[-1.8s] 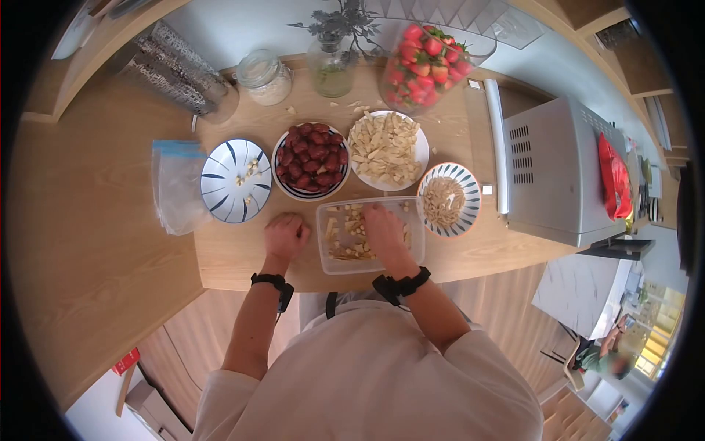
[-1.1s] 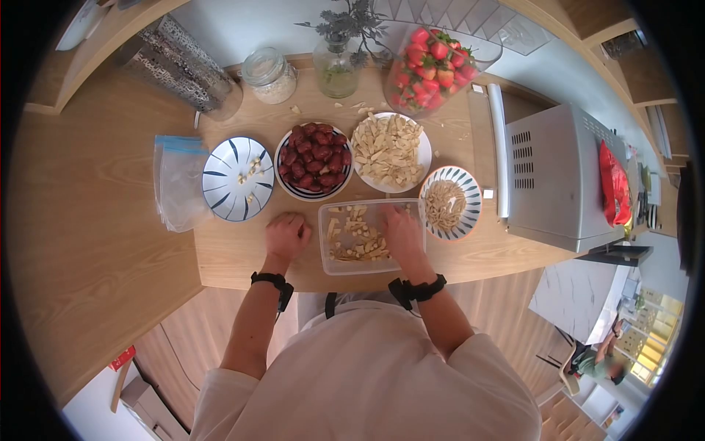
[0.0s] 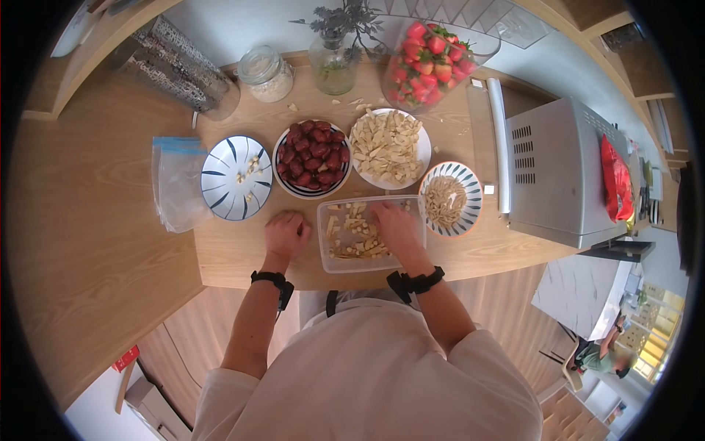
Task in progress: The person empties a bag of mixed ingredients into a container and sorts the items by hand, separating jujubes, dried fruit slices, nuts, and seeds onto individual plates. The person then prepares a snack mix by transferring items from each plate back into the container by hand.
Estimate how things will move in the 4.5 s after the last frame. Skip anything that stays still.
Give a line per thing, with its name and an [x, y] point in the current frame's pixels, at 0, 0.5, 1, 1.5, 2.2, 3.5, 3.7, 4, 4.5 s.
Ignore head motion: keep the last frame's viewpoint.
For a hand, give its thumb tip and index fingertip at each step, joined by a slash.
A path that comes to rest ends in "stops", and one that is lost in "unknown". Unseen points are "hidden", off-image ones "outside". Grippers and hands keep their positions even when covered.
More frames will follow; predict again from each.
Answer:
left hand: [304, 221]/[298, 227] [303, 221]/[299, 226] [304, 222]/[300, 226] [304, 222]/[300, 227] [304, 221]/[298, 227] [303, 222]/[299, 226] [304, 222]/[299, 225] [304, 224]/[300, 226] [332, 241]/[329, 235]
right hand: [376, 221]/[376, 214] [377, 222]/[379, 216] [443, 196]/[447, 189] [464, 195]/[466, 192] [450, 202]/[452, 204] [364, 230]/[364, 223] [370, 231]/[366, 224] [361, 233]/[360, 229] [378, 240]/[375, 235]

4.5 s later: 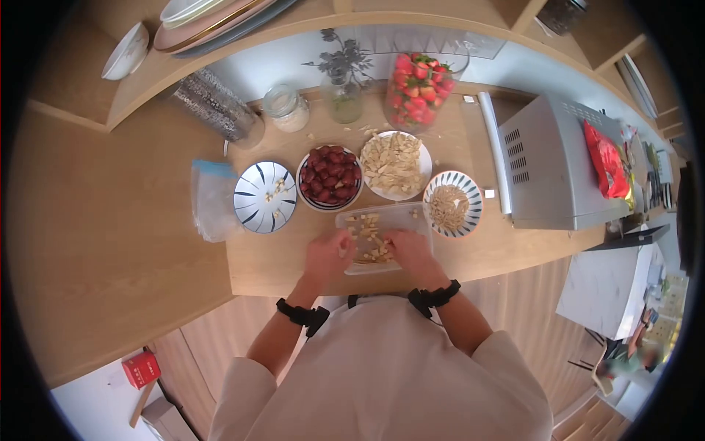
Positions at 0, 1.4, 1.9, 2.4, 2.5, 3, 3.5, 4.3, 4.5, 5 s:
clear rectangular plastic container: [383, 237] [393, 237] [388, 235] [387, 234] [386, 234] [369, 238] [340, 241] [338, 242] [338, 241] [347, 241]
left hand: [348, 243]/[345, 238] [383, 232]/[377, 229] [387, 221]/[379, 212] [395, 215]/[386, 213] [394, 217]/[386, 215] [361, 234]/[354, 228] [275, 222]/[269, 218] [287, 200]/[282, 193] [291, 207]/[288, 201] [334, 244]/[334, 220]
right hand: [389, 243]/[387, 240] [434, 248]/[431, 242] [430, 247]/[429, 243] [428, 249]/[426, 244] [427, 250]/[425, 245] [408, 255]/[406, 250] [381, 260]/[382, 254] [378, 259]/[379, 253] [379, 258]/[379, 251] [387, 255]/[389, 252]

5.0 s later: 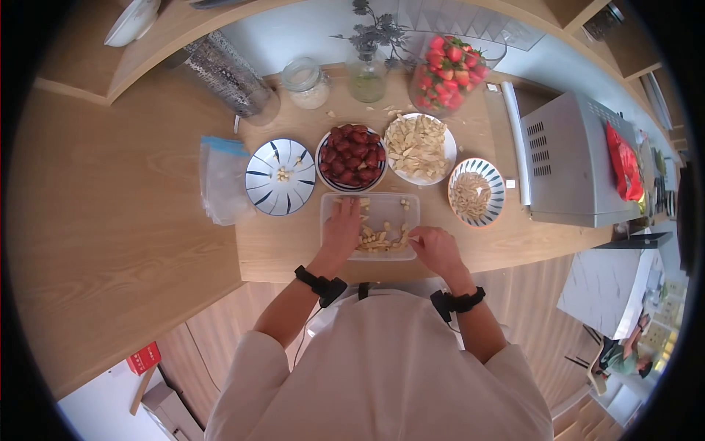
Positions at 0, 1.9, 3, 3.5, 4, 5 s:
clear rectangular plastic container: [370, 226] hidden [379, 227] [382, 227] [378, 227] [386, 227]
left hand: [354, 228]/[356, 204] [388, 243]/[389, 241] [322, 181]/[320, 177] [286, 188]/[281, 187] [297, 195]/[294, 190] [321, 223]/[315, 241]

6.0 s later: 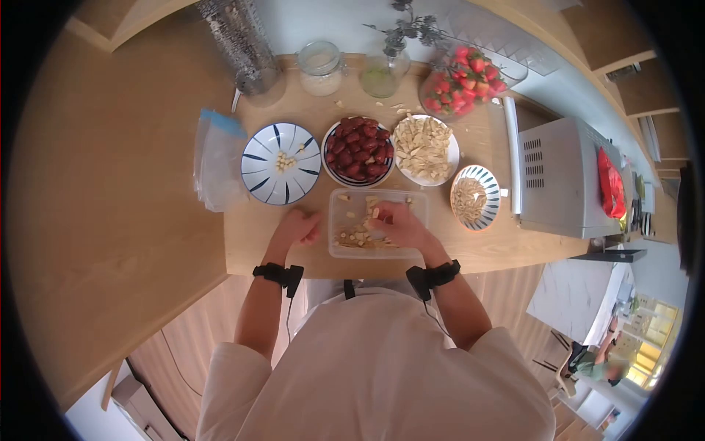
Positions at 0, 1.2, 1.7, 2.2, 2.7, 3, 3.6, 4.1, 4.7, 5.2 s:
left hand: [321, 213]/[313, 235] [292, 214]/[290, 223] [289, 215]/[288, 224] [290, 214]/[289, 224] [290, 215]/[288, 225] [290, 214]/[288, 224] [290, 215]/[289, 224] [290, 215]/[289, 223] [309, 219]/[306, 223] [310, 219]/[307, 220]
right hand: [372, 222]/[376, 220] [410, 223]/[413, 219] [451, 156]/[453, 149] [425, 224]/[428, 210] [405, 215]/[410, 202] [403, 218]/[405, 200] [400, 217]/[403, 206] [395, 211]/[391, 205] [368, 210]/[374, 208] [294, 179]/[294, 176]

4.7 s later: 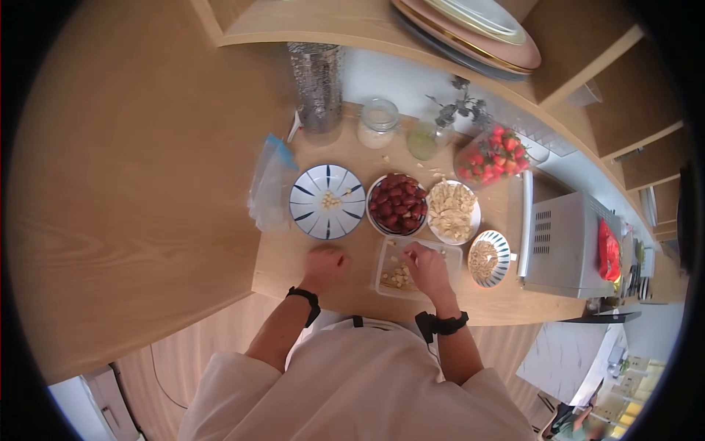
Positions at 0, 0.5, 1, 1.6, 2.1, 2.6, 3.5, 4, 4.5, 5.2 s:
left hand: [344, 257]/[340, 260] [344, 257]/[340, 257] [344, 262]/[341, 257] [346, 261]/[341, 260] [348, 260]/[342, 263] [342, 257]/[338, 260] [345, 254]/[340, 258] [344, 255]/[341, 257] [345, 258]/[340, 260] [385, 256]/[379, 256]
right hand: [404, 257]/[408, 256] [337, 218]/[337, 216] [344, 202]/[344, 190] [345, 210]/[350, 199] [442, 276]/[447, 271] [420, 280]/[416, 268] [413, 274]/[412, 266] [341, 228]/[340, 220] [372, 240]/[372, 226] [454, 285]/[460, 289]

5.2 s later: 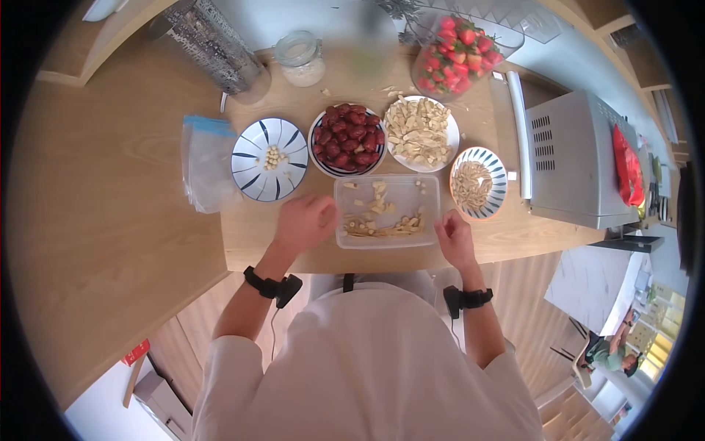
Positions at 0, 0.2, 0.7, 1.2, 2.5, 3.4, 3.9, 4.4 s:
left hand: [331, 207]/[325, 208] [362, 223]/[363, 218] [361, 225]/[367, 217] [360, 227]/[368, 219] [366, 226]/[366, 227] [369, 226]/[374, 222] [375, 229]/[379, 226] [333, 175]/[328, 167]
right hand: [437, 223]/[445, 227] [434, 219]/[439, 227] [437, 207]/[428, 222] [434, 205]/[426, 221] [431, 205]/[425, 216] [426, 207]/[427, 219] [425, 214]/[426, 214] [424, 214]/[425, 217]

